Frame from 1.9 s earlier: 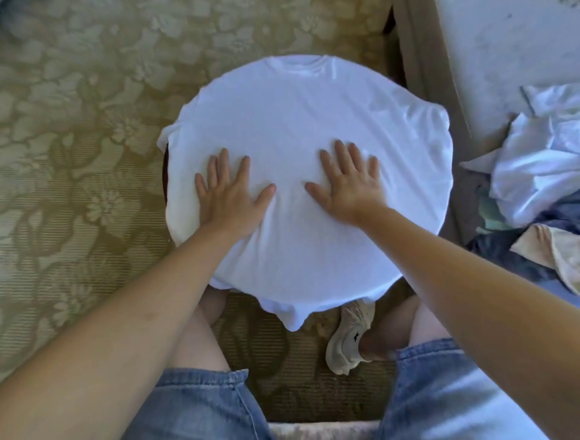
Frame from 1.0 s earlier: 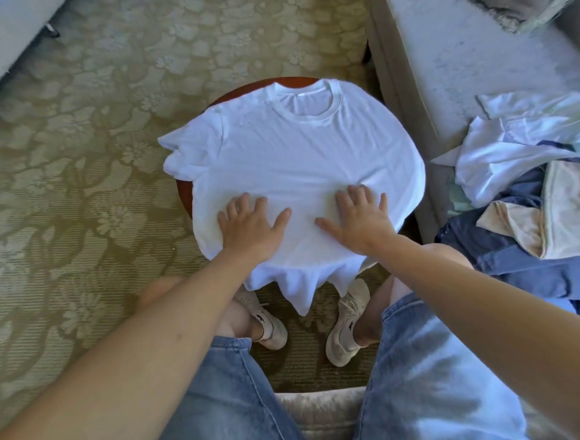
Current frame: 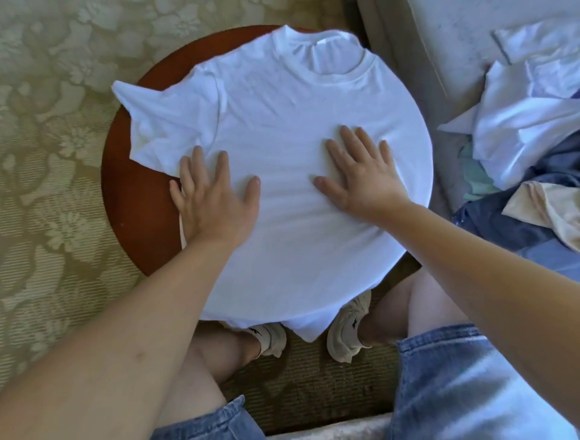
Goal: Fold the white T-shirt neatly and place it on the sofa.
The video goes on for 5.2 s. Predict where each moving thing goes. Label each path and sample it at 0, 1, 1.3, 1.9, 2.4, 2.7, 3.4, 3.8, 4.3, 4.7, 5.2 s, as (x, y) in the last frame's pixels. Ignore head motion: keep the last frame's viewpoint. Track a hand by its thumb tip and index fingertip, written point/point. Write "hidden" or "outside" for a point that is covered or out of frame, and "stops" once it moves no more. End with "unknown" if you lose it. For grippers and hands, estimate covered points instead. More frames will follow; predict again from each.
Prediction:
white T-shirt: (295, 177) (294, 190) (295, 194) (301, 193) (301, 189) (298, 190) (285, 187) (284, 180) (268, 176) (271, 189) (260, 186)
left hand: (252, 176)/(219, 150) (153, 175)/(123, 141) (139, 185)/(102, 155) (170, 181)/(113, 135) (176, 158)/(149, 125) (147, 156)/(129, 112) (129, 170)/(94, 136) (120, 164)/(97, 146) (64, 150)/(8, 82) (211, 156)/(167, 125) (190, 165)/(155, 138)
right hand: (317, 175)/(331, 135) (240, 158)/(256, 124) (241, 159)/(256, 124) (251, 163)/(270, 127) (253, 164)/(271, 128) (239, 170)/(259, 129) (199, 169)/(216, 128) (198, 169)/(215, 127) (163, 173)/(184, 124) (267, 170)/(284, 129) (236, 178)/(258, 136)

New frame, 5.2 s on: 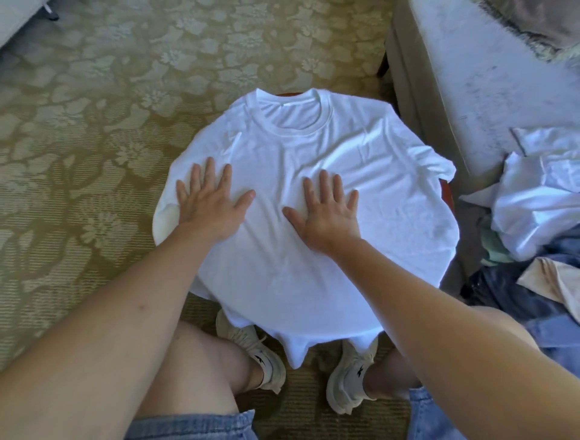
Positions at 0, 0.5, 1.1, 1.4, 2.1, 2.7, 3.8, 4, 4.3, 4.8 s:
white T-shirt: (304, 218) (310, 217) (311, 206) (309, 207) (304, 212) (298, 213) (301, 222) (303, 220) (304, 219) (311, 219)
left hand: (250, 190)/(225, 164) (355, 179)/(334, 145) (385, 192)/(367, 161) (384, 192)/(367, 162) (343, 174)/(336, 143) (315, 172)/(296, 151) (314, 170)/(295, 153) (314, 171)/(296, 154) (314, 168)/(294, 150) (249, 178)/(216, 157)
right hand: (287, 207)/(309, 176) (392, 187)/(411, 167) (448, 161)/(460, 156) (447, 161)/(454, 156) (410, 180)/(405, 180) (383, 145)/(393, 128) (364, 183)/(372, 179) (380, 178)/(380, 184) (357, 180)/(371, 157) (363, 176)/(380, 154)

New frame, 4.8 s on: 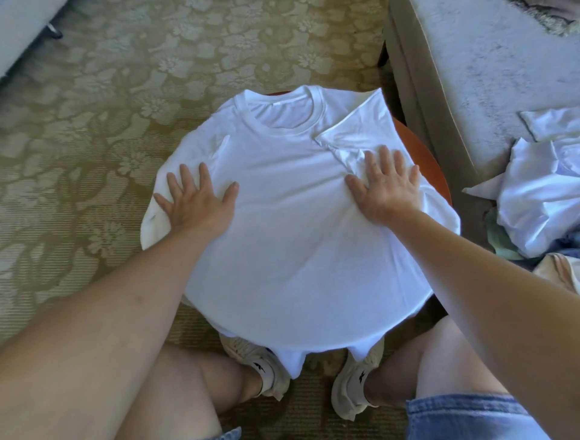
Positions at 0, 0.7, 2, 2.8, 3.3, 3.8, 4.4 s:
white T-shirt: (299, 222) (301, 222) (305, 234) (299, 210) (297, 195) (304, 199) (302, 198)
left hand: (232, 184)/(199, 164) (232, 168)/(198, 142) (154, 254)/(120, 235) (161, 129)/(128, 96) (196, 227)/(141, 207) (207, 232)/(163, 204) (192, 237)/(140, 219)
right hand: (351, 175)/(370, 150) (372, 160)/(404, 132) (454, 242)/(438, 235) (431, 108)/(448, 73) (434, 221)/(459, 210) (461, 237)/(480, 217) (476, 242)/(473, 237)

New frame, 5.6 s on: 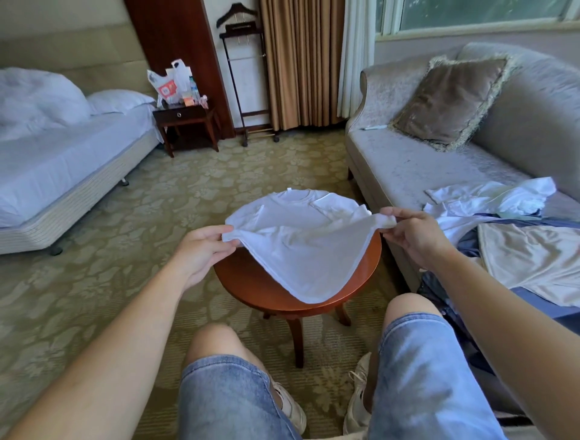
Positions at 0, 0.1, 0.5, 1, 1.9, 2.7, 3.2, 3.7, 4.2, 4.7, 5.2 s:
white T-shirt: (302, 238) (306, 242) (307, 261) (303, 271) (297, 220) (293, 223) (299, 238) (298, 252) (300, 248) stops
left hand: (230, 247)/(233, 231) (231, 243)/(233, 234) (221, 245)/(228, 242) (205, 262)/(214, 267) (200, 183)/(202, 183) (270, 226)/(257, 217) (276, 248)/(260, 238) (274, 258)/(256, 248) (246, 253)/(236, 237) (249, 256)/(224, 254) (236, 256)/(244, 253)
right hand: (395, 233)/(380, 216) (392, 227)/(382, 219) (407, 218)/(399, 226) (413, 231)/(409, 242) (380, 158)/(375, 168) (311, 224)/(322, 213) (322, 246)/(334, 232) (322, 259)/(339, 243) (306, 252)/(319, 235) stops

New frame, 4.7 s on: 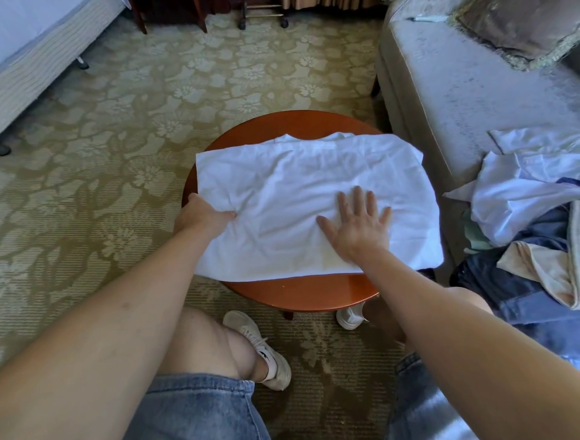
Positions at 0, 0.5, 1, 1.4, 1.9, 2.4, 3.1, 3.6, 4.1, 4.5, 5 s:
white T-shirt: (313, 207) (312, 206) (292, 195) (317, 201) (327, 191) (320, 198) (303, 205) (307, 207) (305, 221) (304, 245) (394, 263)
left hand: (235, 212)/(198, 203) (216, 209)/(228, 206) (177, 184)/(180, 163) (303, 150)/(299, 129) (337, 214)/(324, 185) (311, 226)/(296, 192) (241, 187)/(209, 154) (265, 194)/(229, 174) (246, 208)/(213, 184) (232, 225)/(238, 205) (338, 225)/(323, 169)
right hand: (321, 216)/(343, 189) (320, 216)/(342, 189) (269, 214)/(291, 186) (388, 187)/(385, 193) (383, 208)/(392, 194) (315, 214)/(315, 210) (339, 198)/(354, 193) (355, 182)/(394, 162) (367, 222)/(375, 174) (376, 256)/(368, 227) (516, 287)/(513, 238)

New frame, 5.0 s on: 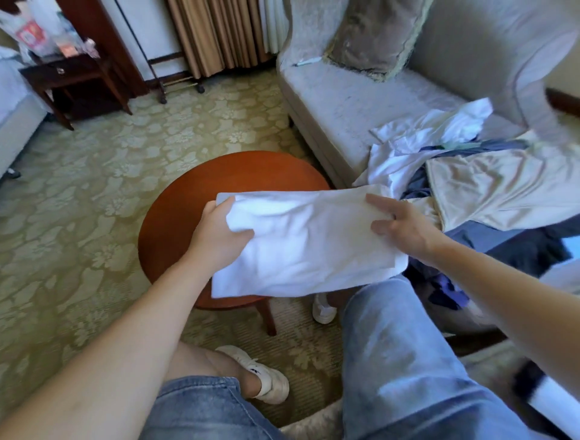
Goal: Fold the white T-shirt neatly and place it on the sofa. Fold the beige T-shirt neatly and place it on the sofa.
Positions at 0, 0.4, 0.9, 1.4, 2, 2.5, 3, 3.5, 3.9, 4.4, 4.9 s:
white T-shirt: (310, 241) (352, 212) (525, 261) outside outside outside outside outside outside hidden hidden
beige T-shirt: (503, 186) (503, 186) (503, 186) (503, 186) (503, 186) (524, 182) (512, 182) (498, 179) (437, 95) (223, 150) (234, 135)
left hand: (249, 224)/(230, 191) (292, 189)/(275, 151) (473, 223)/(463, 171) (578, 363)/outside (464, 227)/(454, 211) (393, 213)/(383, 201) (425, 223)/(426, 223) (445, 169)/(439, 177) outside outside (132, 64)/(127, 67)
right hand: (373, 225)/(365, 196) (444, 207)/(428, 178) outside outside (557, 259)/(554, 237) (435, 206)/(449, 196) (495, 221)/(491, 220) (552, 159)/(552, 157) outside outside outside

